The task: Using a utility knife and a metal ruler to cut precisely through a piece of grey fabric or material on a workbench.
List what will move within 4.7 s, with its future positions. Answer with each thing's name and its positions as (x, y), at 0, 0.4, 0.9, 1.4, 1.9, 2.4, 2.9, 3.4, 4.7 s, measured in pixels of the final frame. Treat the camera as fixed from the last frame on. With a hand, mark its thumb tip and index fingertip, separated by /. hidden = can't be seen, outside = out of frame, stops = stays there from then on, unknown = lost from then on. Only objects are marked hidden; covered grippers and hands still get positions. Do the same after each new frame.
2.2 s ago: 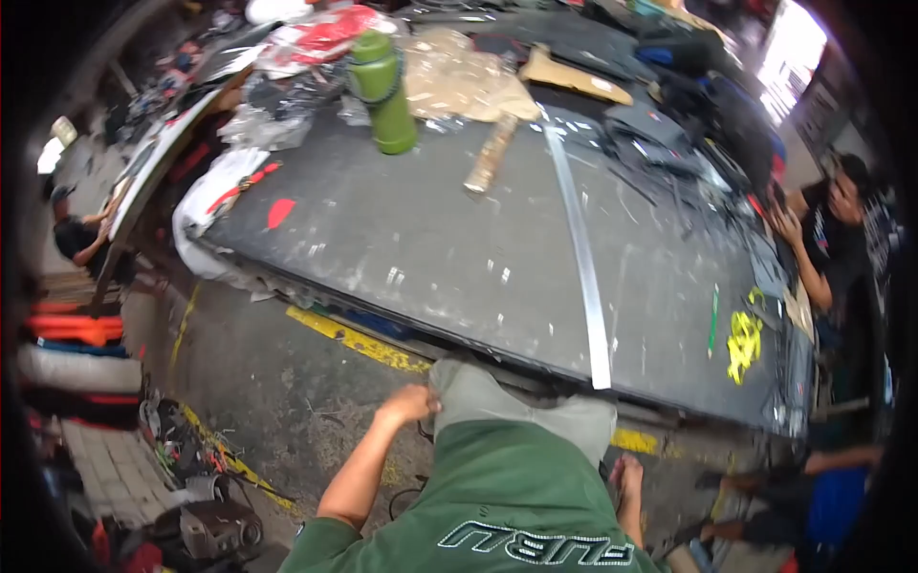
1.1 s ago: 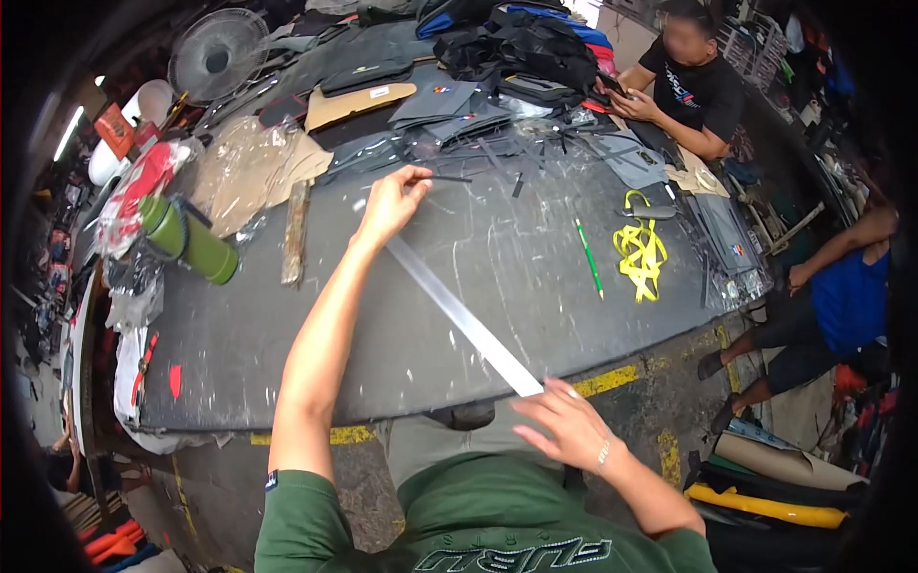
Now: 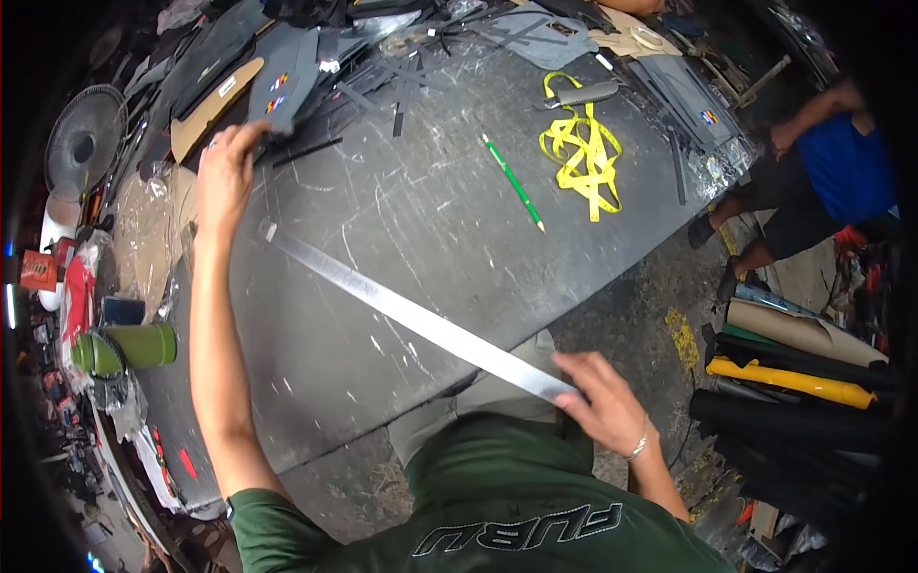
long metal ruler: (417, 319) (432, 316) (432, 316) (432, 316) (462, 286) (416, 324) stops
grey fabric panel with flag patch: (287, 83) (351, 356) (352, 364) (354, 371) (346, 359) (357, 338) (354, 330) stops
black and red utility knife: (582, 95) (582, 95) (562, 80) (555, 305) (587, 394) (512, 416) (514, 399) (507, 380) (514, 368)
left hand: (255, 144)/(267, 123) (354, 364)/(332, 317) unknown
right hand: (561, 402)/(564, 357) (621, 139)/(607, 116) (589, 84)/(574, 65) (561, 343)/(572, 296) (582, 397)/(573, 356) (507, 431)/(505, 381) (507, 406)/(493, 373) (496, 394)/(487, 382) (491, 380)/(488, 387)

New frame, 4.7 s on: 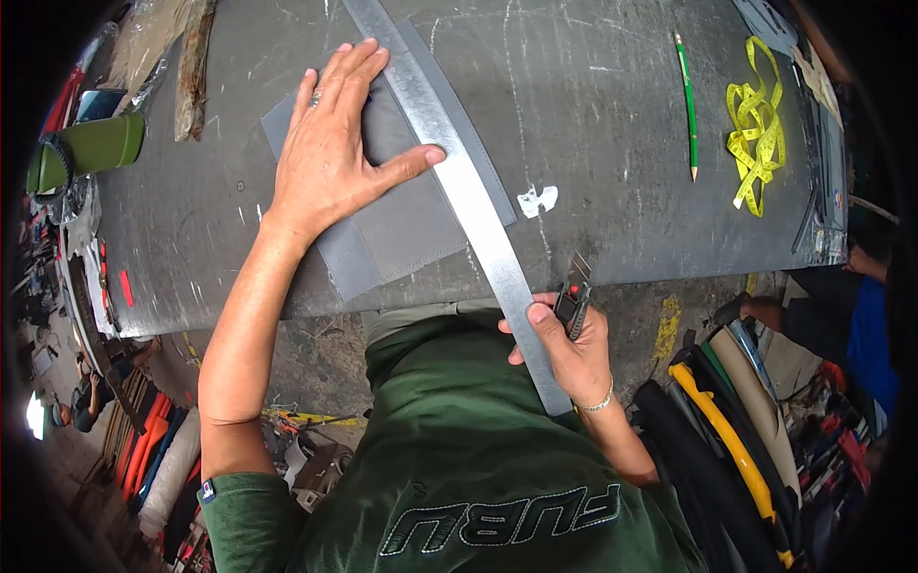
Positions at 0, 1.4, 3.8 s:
black and red utility knife: (572, 302) (570, 281) (569, 285)

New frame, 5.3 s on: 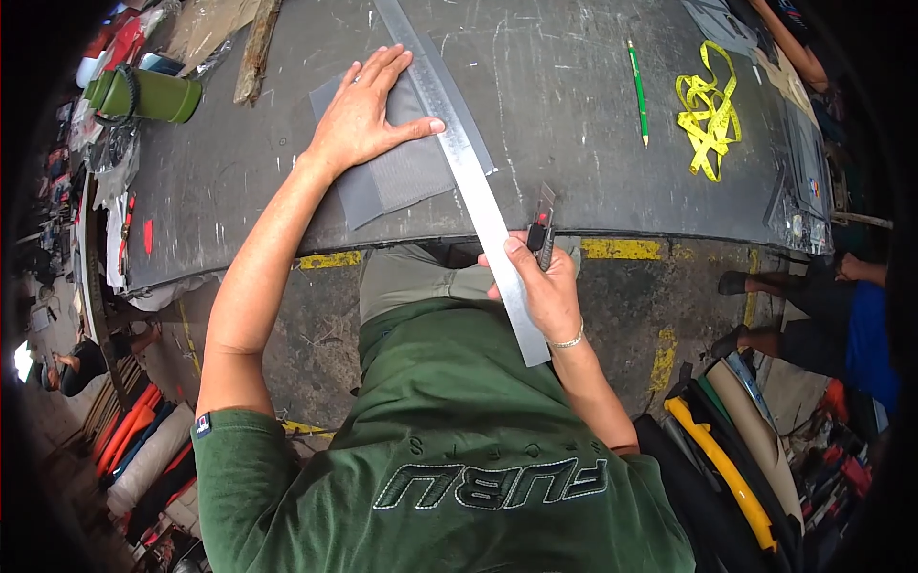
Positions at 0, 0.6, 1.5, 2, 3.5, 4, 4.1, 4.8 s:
black and red utility knife: (542, 232) (541, 231) (541, 232) (543, 231) (544, 236) (589, 261) (590, 261) (460, 81)
right hand: (515, 238)/(499, 238) (514, 238)/(499, 237) (514, 238)/(500, 241) (514, 240)/(499, 240) (516, 242)/(501, 244) (570, 278)/(591, 241) (579, 276)/(597, 236) (485, 106)/(470, 61)

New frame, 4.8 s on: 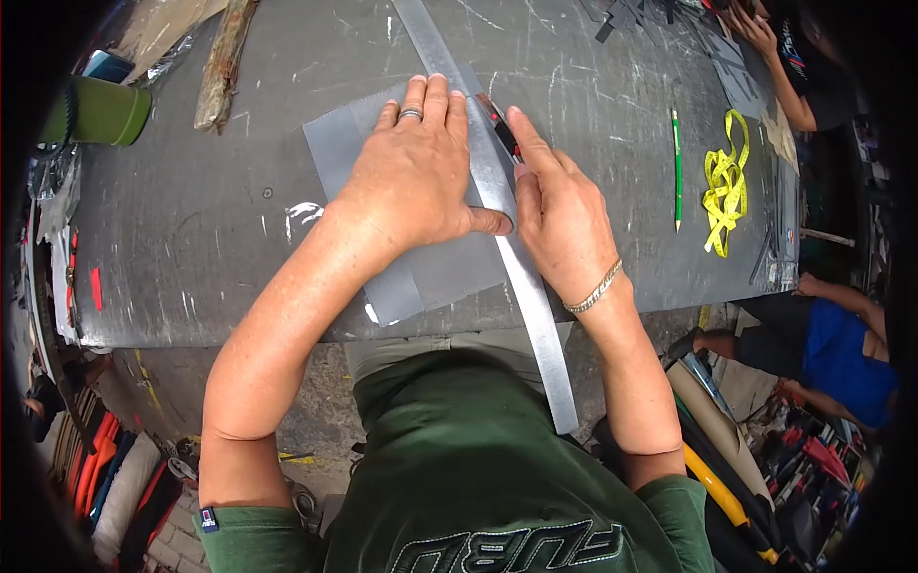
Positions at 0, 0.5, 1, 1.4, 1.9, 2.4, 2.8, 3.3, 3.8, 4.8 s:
long metal ruler: hidden hidden (499, 196) (505, 199) (505, 209) (508, 213) (512, 232) (495, 233) stops
black and red utility knife: (506, 138) (503, 136) (502, 132) (512, 152) (535, 214) (558, 272) (647, 285) (623, 161) (524, 149) (515, 158)
right hand: (534, 174)/(523, 114) (534, 175)/(519, 116) (533, 163)/(514, 109) (540, 183)/(522, 130) (563, 257)/(549, 191) (587, 312)/(568, 247) (646, 315)/(661, 265) (634, 120)/(620, 101) (533, 45)/(502, 103) (526, 58)/(481, 78)

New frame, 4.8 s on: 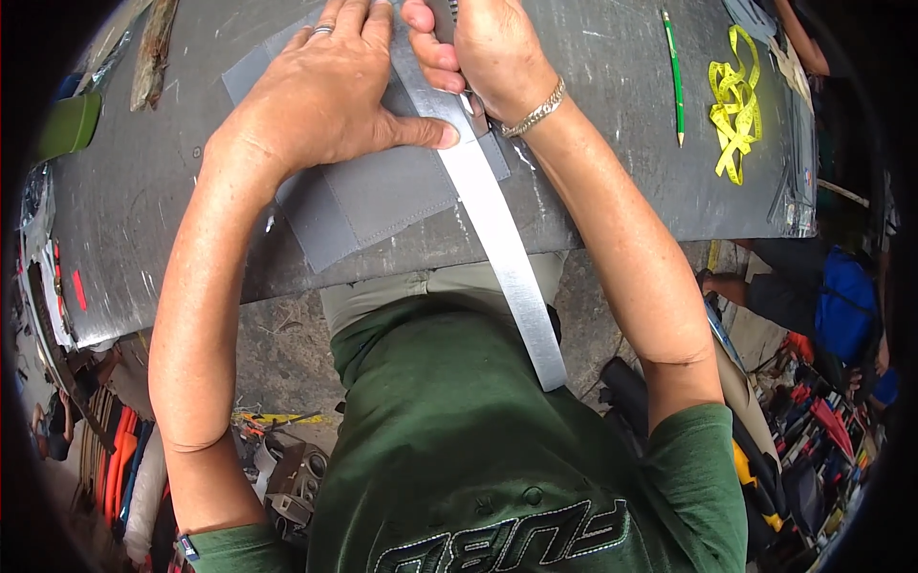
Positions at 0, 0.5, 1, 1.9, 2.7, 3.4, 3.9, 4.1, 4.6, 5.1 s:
long metal ruler: (463, 160) (468, 159) (467, 152) (606, 106) (609, 106) (618, 135) (634, 134) (478, 127) (424, 145) (393, 156)
grey fabric panel with flag patch: (361, 139) (361, 139) (361, 139) (379, 95) (482, 72) stops
black and red utility knife: (459, 60) (457, 64) (460, 42) (658, 260) (738, 266) (668, 271) (666, 310) (568, 293) (526, 286) (472, 354)
left hand: (438, 140)/(380, 5) (447, 139)/(401, 10) (446, 128)/outside (377, 209)/(341, 120) (364, 217)/(323, 146) (364, 212)/(317, 141) (381, 155)/(347, 79) (385, 151)/(355, 70) (372, 120)/(358, 37) (373, 97)/(345, 26)
right hand: outside (422, 9)/outside outside (640, 262)/(675, 250) (746, 328)/(731, 231) (646, 266)/(652, 246) (638, 288)/(646, 271) (540, 272)/(543, 254) (495, 285)/(500, 276) (480, 336)/(488, 306)

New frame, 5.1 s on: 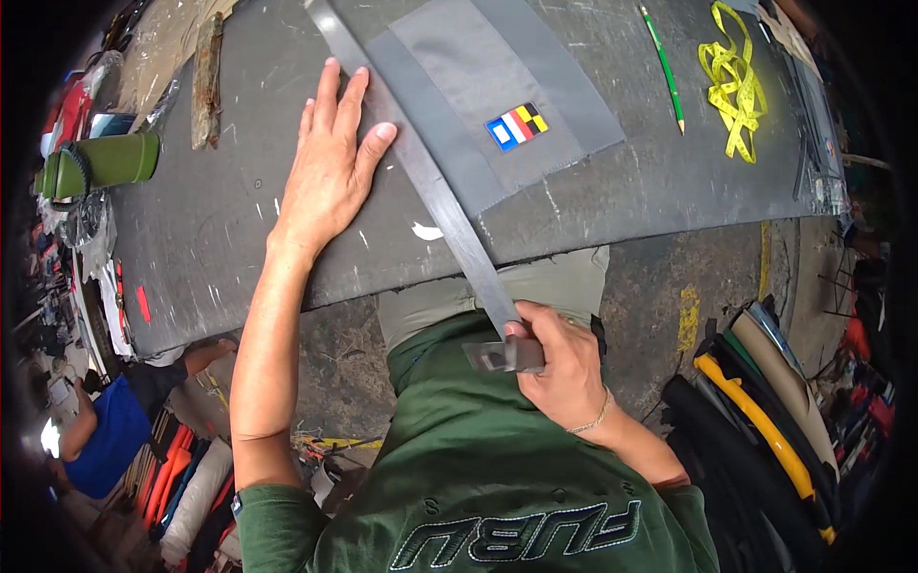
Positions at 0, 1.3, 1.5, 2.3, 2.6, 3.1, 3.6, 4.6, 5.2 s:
long metal ruler: (432, 183) (453, 185) (456, 188) stops
black and red utility knife: (509, 355) (564, 269) (563, 268) (571, 267) (572, 270) (572, 268) (570, 266) (575, 280) (577, 281)
left hand: (404, 133)/(372, 76) (431, 153)/(372, 73) (435, 158)/(369, 71) (430, 159)/(376, 71) (437, 164)/(372, 73) (436, 165)/(372, 73) (429, 161)/(377, 72) (434, 170)/(370, 77) (434, 172)/(370, 78)
right hand: (518, 340)/(521, 308) (525, 278)/(516, 274) (525, 278)/(518, 273) (528, 274)/(516, 276) (529, 274)/(517, 279) (529, 271)/(518, 281) (529, 270)/(521, 284) (526, 279)/(520, 284) (527, 280)/(521, 286)

